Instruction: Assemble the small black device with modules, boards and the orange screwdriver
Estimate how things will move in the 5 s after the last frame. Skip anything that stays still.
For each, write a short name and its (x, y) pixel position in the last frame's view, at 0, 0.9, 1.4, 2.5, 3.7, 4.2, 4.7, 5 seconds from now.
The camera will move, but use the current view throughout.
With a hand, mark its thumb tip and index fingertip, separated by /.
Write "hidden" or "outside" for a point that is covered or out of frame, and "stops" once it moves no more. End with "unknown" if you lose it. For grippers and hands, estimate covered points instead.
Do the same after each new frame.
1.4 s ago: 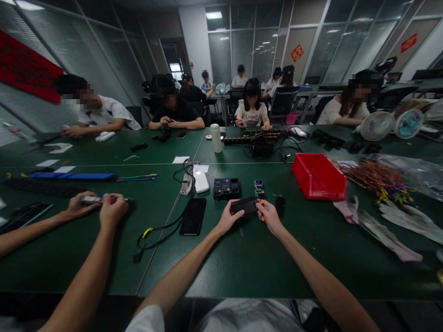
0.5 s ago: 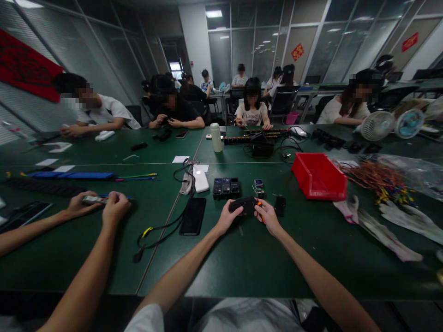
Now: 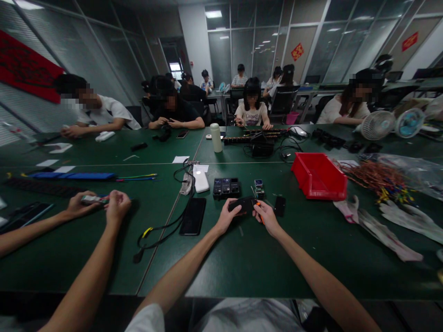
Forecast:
small black device casing: (242, 206) (244, 207) (237, 204) (230, 200) (230, 200) stops
left hand: (240, 206)/(239, 201) (241, 208)/(243, 200) (237, 204)/(235, 195) (235, 202)/(225, 188) (237, 204)/(226, 188) (239, 205)/(228, 189) stops
right hand: (256, 206)/(252, 202) (257, 204)/(254, 200) (258, 205)/(256, 204) (253, 213)/(252, 209) (255, 212)/(252, 208) (259, 210)/(255, 204) (262, 204)/(266, 196) (271, 199)/(270, 196)

